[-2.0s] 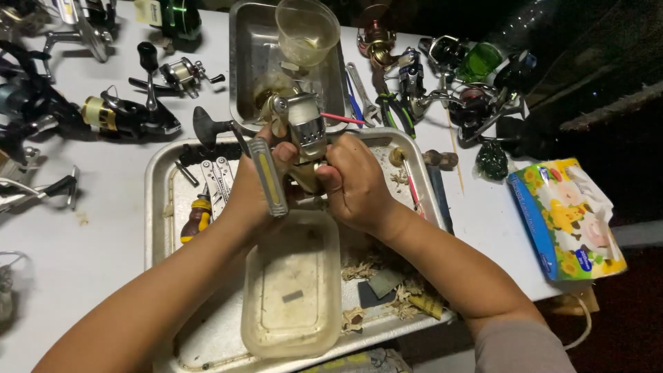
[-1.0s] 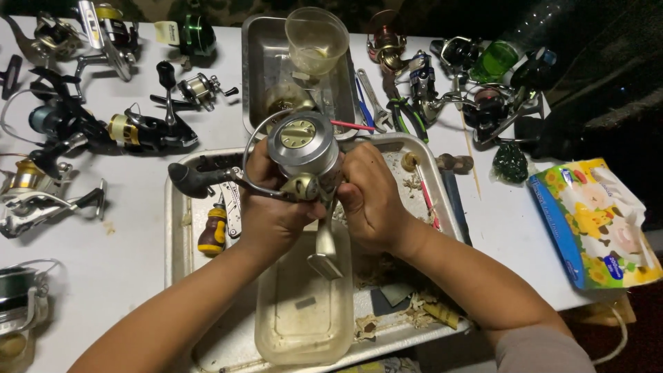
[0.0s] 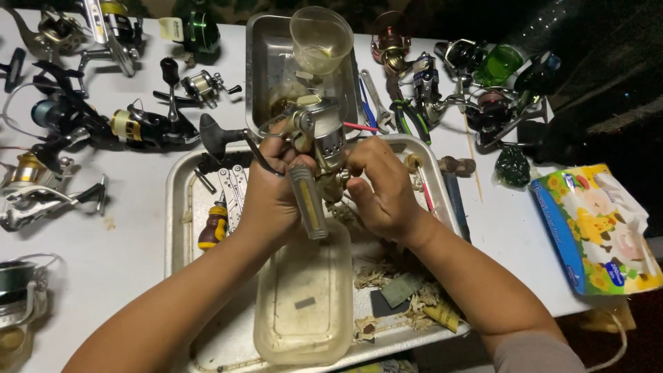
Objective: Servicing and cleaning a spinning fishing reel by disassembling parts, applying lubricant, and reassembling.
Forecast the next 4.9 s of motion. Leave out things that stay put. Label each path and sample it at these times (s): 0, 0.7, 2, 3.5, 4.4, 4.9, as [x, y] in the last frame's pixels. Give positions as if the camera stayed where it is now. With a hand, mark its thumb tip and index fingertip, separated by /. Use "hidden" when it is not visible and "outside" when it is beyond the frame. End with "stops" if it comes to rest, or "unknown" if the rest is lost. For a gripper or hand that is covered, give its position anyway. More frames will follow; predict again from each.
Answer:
silver spinning fishing reel: [321, 150] [315, 141] [317, 164] [395, 128] [337, 34] [378, 86]
left hand: [314, 157]/[306, 123] [318, 155]/[297, 113] [319, 191]/[307, 130] [331, 156]/[328, 145] [292, 73]/[289, 64] [353, 128]/[332, 95]
right hand: [354, 185]/[348, 180] [346, 162]/[345, 185] [344, 203]/[347, 199] [384, 144]/[428, 109] [406, 99]/[423, 29] [458, 36]/[361, 28]

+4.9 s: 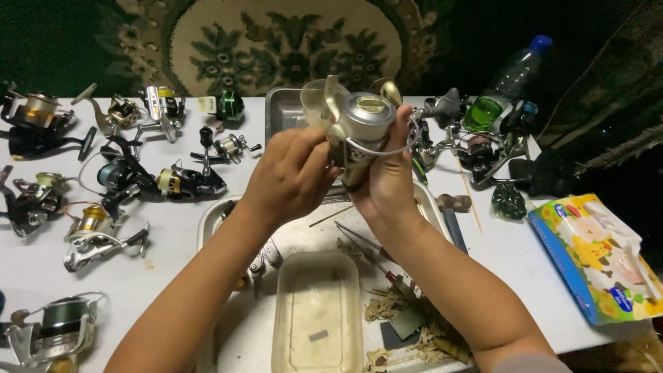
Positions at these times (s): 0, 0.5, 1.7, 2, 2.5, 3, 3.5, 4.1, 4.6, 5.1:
silver spinning fishing reel: [363, 140] [357, 145] [328, 151] [290, 151] [314, 160] [310, 174] [309, 167] [314, 170] [299, 161] [300, 159]
left hand: [346, 171]/[330, 148] [338, 183]/[325, 175] [326, 209]/[286, 123] [300, 164]/[295, 126] [307, 160]/[323, 143] [293, 151]/[324, 141] [298, 168]/[298, 190] [297, 144]/[333, 140] [287, 168]/[284, 134] [288, 153]/[307, 141]
right hand: [413, 105]/[348, 102] [401, 103]/[358, 108] [370, 121]/[338, 103] [307, 154]/[308, 133] [403, 114]/[384, 123] [386, 110]/[388, 84] [402, 87]/[401, 67] [372, 112]/[375, 105] [327, 115]/[336, 99] [329, 121]/[331, 116]

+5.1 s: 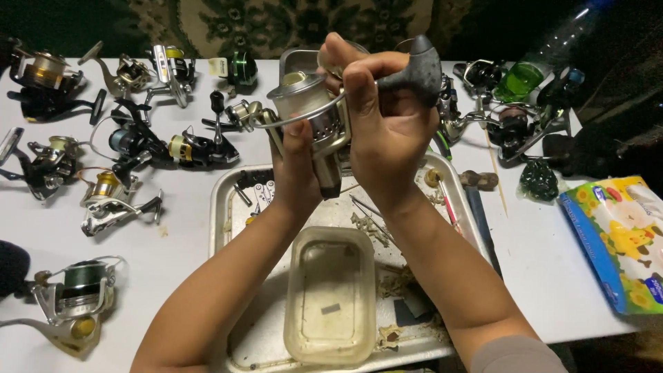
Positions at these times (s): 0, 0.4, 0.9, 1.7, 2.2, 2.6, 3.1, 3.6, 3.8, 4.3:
silver spinning fishing reel: [316, 124] [327, 122] [425, 153] [421, 178] [418, 183] [416, 185] [427, 173] stops
left hand: [302, 118]/[323, 104] [326, 118]/[327, 92] [402, 202]/[391, 170] [404, 209]/[387, 213] [397, 205]/[396, 207] [392, 204]/[386, 220] [402, 205]/[385, 197] [410, 199]/[403, 208] [411, 198]/[410, 194] [406, 204]/[401, 208]
right hand: [352, 77]/[354, 72] [396, 67]/[349, 48] [479, 108]/[436, 101] [492, 136]/[447, 124] [488, 145]/[448, 129] [494, 152]/[451, 129] [507, 138]/[465, 116] [509, 150]/[456, 133] [507, 149]/[459, 130] [500, 137]/[440, 120]

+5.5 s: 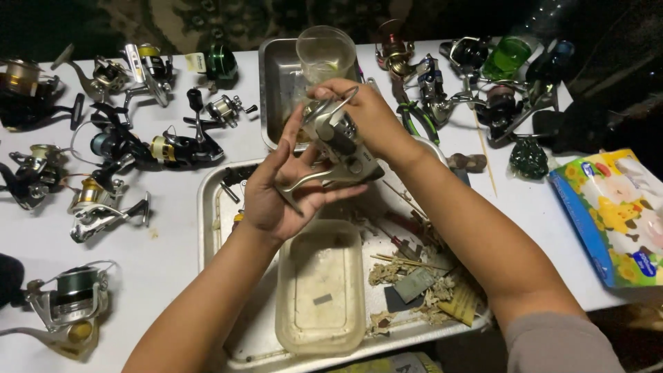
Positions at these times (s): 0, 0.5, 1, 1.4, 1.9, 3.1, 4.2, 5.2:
silver spinning fishing reel: [337, 143] [316, 130] [326, 132] [281, 143] [301, 148] [411, 138] [434, 138] [384, 166]
left hand: [288, 141]/[302, 104] [272, 139]/[267, 104] [299, 145]/[295, 135] [267, 132]/[286, 143] [299, 153]/[291, 139] [357, 241]/[363, 230] [320, 226]/[345, 190] [278, 105]/[339, 97]
right hand: [319, 98]/[307, 93] [304, 179]/[326, 106] [350, 139]/[334, 130] [358, 157]/[353, 129] [366, 165]/[354, 141] [496, 119]/[480, 176] [539, 151]/[508, 204] [484, 165]/[481, 218]

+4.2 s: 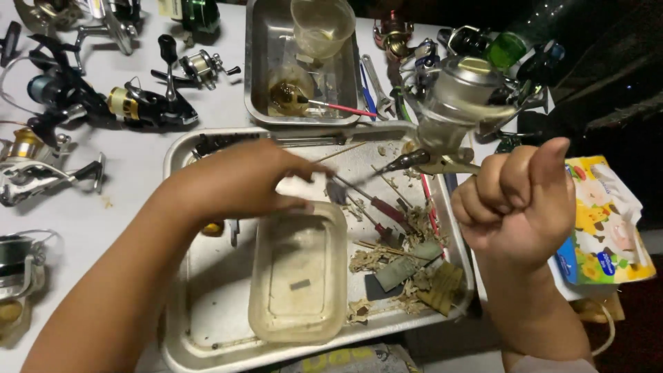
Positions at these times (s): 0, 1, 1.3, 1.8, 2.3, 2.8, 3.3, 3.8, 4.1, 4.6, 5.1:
silver spinning fishing reel: [448, 124] [389, 151] [356, 163] [353, 128] [320, 133] [308, 135] [303, 146] [302, 140] [305, 146] [283, 149] [279, 147]
left hand: [307, 212]/[335, 175] [274, 67]/[339, 71] [307, 84]/[409, 116] [364, 178]/[356, 111] [334, 156]/[321, 110] [301, 141]/[304, 132] [291, 124]/[316, 132] [278, 118]/[323, 137] [269, 112]/[330, 144] [249, 114]/[311, 149] [248, 107]/[308, 119]
right hand: [565, 148]/[519, 203] [502, 159]/[489, 215] [482, 149]/[460, 202] [468, 101]/[448, 157] [379, 106]/[369, 119] [357, 133]/[359, 107] [347, 177]/[362, 119] [330, 202]/[358, 120] [331, 212]/[363, 127] [310, 254]/[318, 162] [309, 245]/[316, 162]

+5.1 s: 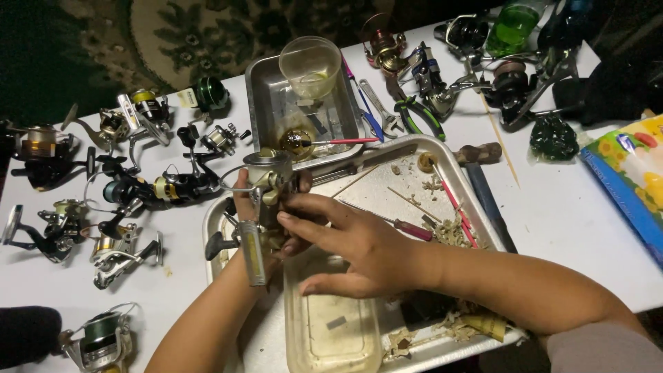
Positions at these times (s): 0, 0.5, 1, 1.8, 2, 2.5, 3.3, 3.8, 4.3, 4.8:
silver spinning fishing reel: [269, 202] [316, 204] [317, 228] [304, 216] [308, 216] [307, 219] [290, 251] [293, 242] [318, 273] [303, 214]
left hand: [247, 168]/[302, 163] [330, 216]/[312, 163] [333, 242]/[324, 187] [316, 219]/[314, 187] [317, 215]/[320, 183] [313, 223]/[319, 188] [295, 263]/[330, 230] [299, 249]/[314, 227] [319, 280]/[357, 268] [307, 217]/[319, 180]
right hand: [304, 293]/[286, 218] [343, 157]/[333, 143] [340, 228]/[315, 193] [334, 179]/[321, 172] [326, 186]/[314, 176] [323, 190]/[307, 182] [306, 232]/[304, 225] [312, 218]/[307, 212] [343, 219]/[312, 213] [325, 194]/[327, 179]

